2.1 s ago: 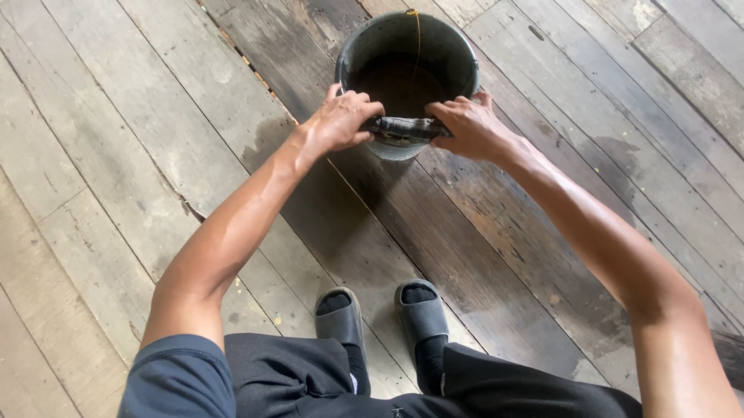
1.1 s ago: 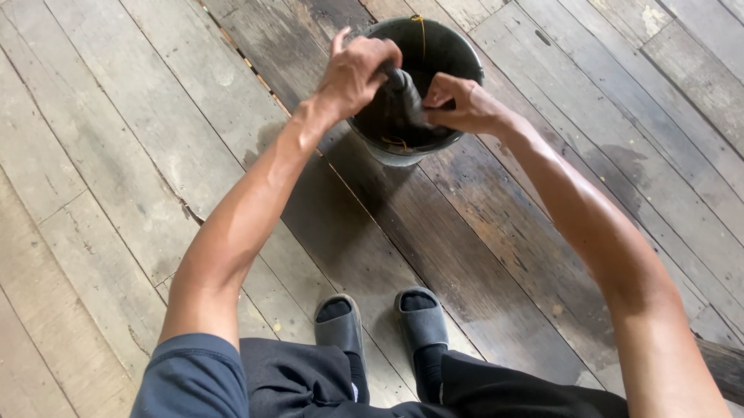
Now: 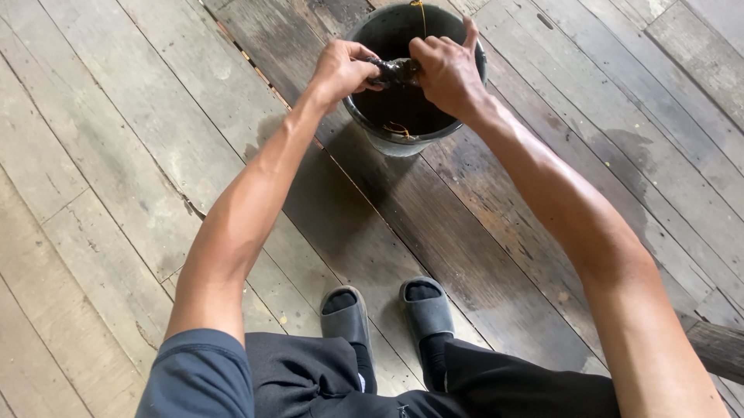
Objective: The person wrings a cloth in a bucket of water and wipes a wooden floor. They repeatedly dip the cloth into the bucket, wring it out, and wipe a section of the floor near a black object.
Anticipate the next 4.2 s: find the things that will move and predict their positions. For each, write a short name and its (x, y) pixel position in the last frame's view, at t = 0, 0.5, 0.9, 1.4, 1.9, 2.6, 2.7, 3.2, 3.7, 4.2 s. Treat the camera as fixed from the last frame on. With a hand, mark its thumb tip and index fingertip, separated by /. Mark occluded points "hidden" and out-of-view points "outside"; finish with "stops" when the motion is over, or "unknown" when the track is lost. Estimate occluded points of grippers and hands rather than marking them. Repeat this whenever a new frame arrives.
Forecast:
gray checked cloth: (398, 71) (399, 78) (403, 81) (409, 89) (415, 93) (377, 63) (373, 65) (374, 66) (375, 86) (378, 109)
left hand: (379, 74)/(383, 64) (372, 72)/(377, 61) (369, 77)/(389, 45) (374, 80)/(392, 63) (392, 75)/(404, 64) (361, 58)/(358, 65) (362, 61)/(359, 69) (365, 65)/(362, 72) (344, 77)/(344, 71) (336, 104)/(354, 96)
right hand: (422, 60)/(417, 60) (416, 82)/(412, 68) (415, 85)/(405, 77) (421, 91)/(411, 85) (420, 94)/(410, 88) (396, 61)/(395, 55) (394, 56)/(388, 50) (392, 64)/(388, 56) (406, 104)/(400, 84) (418, 117)/(410, 114)

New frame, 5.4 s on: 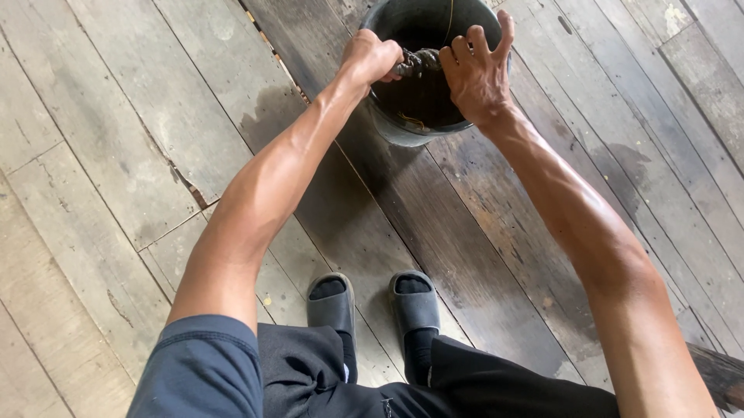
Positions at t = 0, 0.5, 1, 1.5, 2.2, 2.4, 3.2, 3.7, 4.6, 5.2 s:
gray checked cloth: (420, 63) (430, 63) (450, 106) (485, 127) (487, 134) (486, 137) (486, 114) (492, 111) (474, 117) (446, 128)
left hand: (397, 57)/(397, 63) (401, 60)/(404, 55) (411, 85)/(427, 82) (468, 129)/(479, 108) (481, 111)/(496, 111) (472, 117)/(481, 119) (467, 116)/(489, 89) (473, 79)/(501, 69) (451, 115)/(463, 115) (468, 128)/(468, 120)
right hand: (459, 48)/(453, 52) (459, 70)/(457, 63) (467, 133)/(458, 104) (489, 132)/(491, 114) (495, 148)/(495, 129) (491, 146)/(491, 126) (500, 117)/(504, 108) (517, 103)/(507, 103) (492, 116)/(490, 112) (494, 101)/(485, 107)

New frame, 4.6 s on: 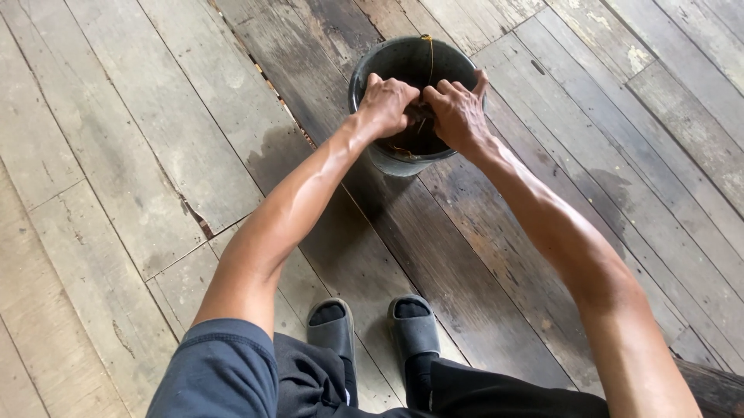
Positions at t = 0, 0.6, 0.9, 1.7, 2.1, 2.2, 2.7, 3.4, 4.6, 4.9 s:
gray checked cloth: (420, 108) (394, 119) (400, 112) (431, 96) (426, 92) (427, 92) (417, 109) (426, 95) (408, 105) (405, 110)
left hand: (400, 111)/(411, 109) (413, 116)/(411, 108) (412, 111)/(414, 97) (410, 85)/(420, 70) (412, 87)/(417, 73) (411, 89)/(417, 73) (408, 110)/(414, 104) (398, 103)/(415, 87) (393, 106)/(399, 102) (405, 116)/(405, 105)
right hand: (434, 105)/(431, 100) (428, 88)/(421, 94) (437, 92)/(423, 91) (450, 84)/(439, 97) (434, 93)/(434, 84) (431, 102)/(435, 89) (430, 98)/(428, 100) (452, 84)/(450, 91) (433, 102)/(422, 94) (422, 101)/(422, 100)

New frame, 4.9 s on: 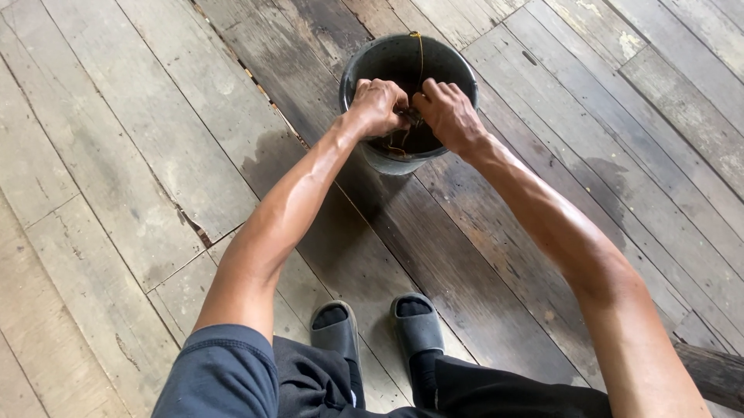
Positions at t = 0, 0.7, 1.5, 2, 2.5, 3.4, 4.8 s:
gray checked cloth: (408, 116) (415, 105) (408, 110) (411, 113) (389, 104) (343, 83) (180, 7)
left hand: (408, 122)/(408, 112) (414, 110)/(412, 97) (388, 113)/(394, 86) (379, 95)/(383, 87) (387, 79)/(390, 71) (307, 89)/(305, 68) (138, 20)/(125, 10)
right hand: (424, 107)/(424, 106) (425, 115)/(427, 89) (434, 131)/(435, 104) (452, 108)/(440, 110) (402, 140)/(406, 102) (397, 60)/(386, 57) outside

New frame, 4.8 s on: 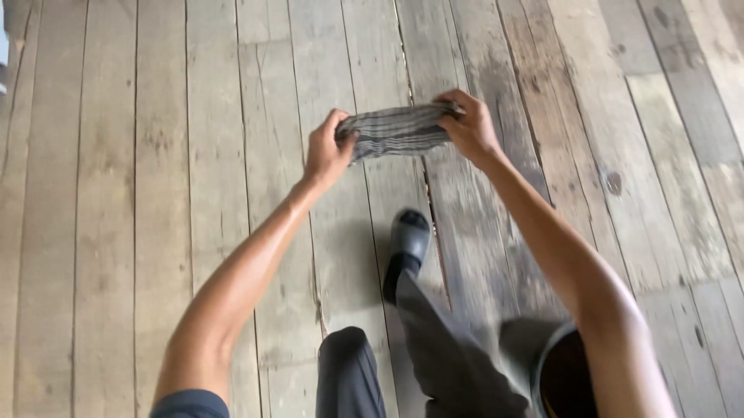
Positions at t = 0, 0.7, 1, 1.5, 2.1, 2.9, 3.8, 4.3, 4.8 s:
gray checked cloth: (395, 131) (386, 32) (384, 32) (382, 28) (379, 25) outside (389, 55) (389, 31) outside
left hand: (356, 129)/(351, 119) (351, 17)/(348, 8) (354, 24)/(351, 16) (361, 23)/(349, 8) (385, 53)/(379, 34) (383, 30)/(385, 12) (394, 93)/(387, 68) (390, 65)/(389, 41) (397, 9)/outside
right hand: (439, 118)/(432, 99) (422, 37)/(416, 17) (414, 27)/(412, 10) (412, 20)/(414, 3) (387, 37)/(385, 21) (389, 18)/outside (394, 71)/(393, 56) (392, 47)/(389, 28) outside

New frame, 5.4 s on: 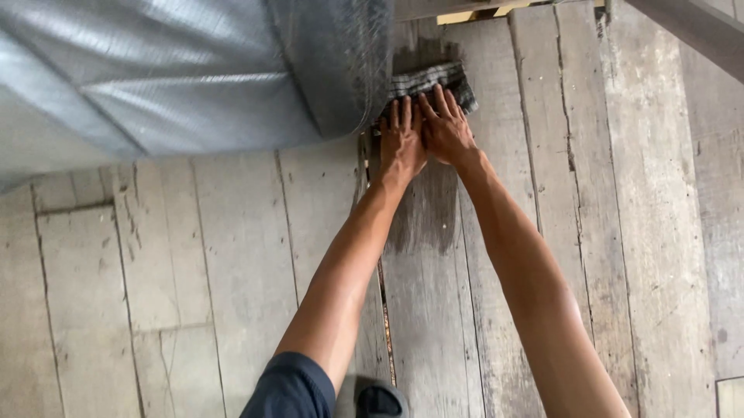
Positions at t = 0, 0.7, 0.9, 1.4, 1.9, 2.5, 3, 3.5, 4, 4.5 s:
gray checked cloth: (423, 89) (366, 216) (348, 216) (321, 129) (333, 146) (378, 205) (328, 237) (324, 167) (312, 104) (323, 201)
left hand: (420, 147)/(419, 107) (375, 267)/(366, 234) (351, 258)/(341, 226) (326, 160)/(317, 128) (340, 182)/(332, 151) (357, 219)/(352, 199) (346, 270)/(346, 241) (334, 200)/(327, 161) (329, 138)/(325, 100) (328, 245)/(328, 206)
right hand: (423, 126)/(418, 96) (373, 258)/(366, 233) (353, 250)/(345, 224) (322, 150)/(317, 119) (337, 176)/(335, 152) (374, 260)/(376, 234) (353, 268)/(349, 244) (336, 188)/(326, 154) (319, 121)/(313, 87) (333, 229)/(326, 197)

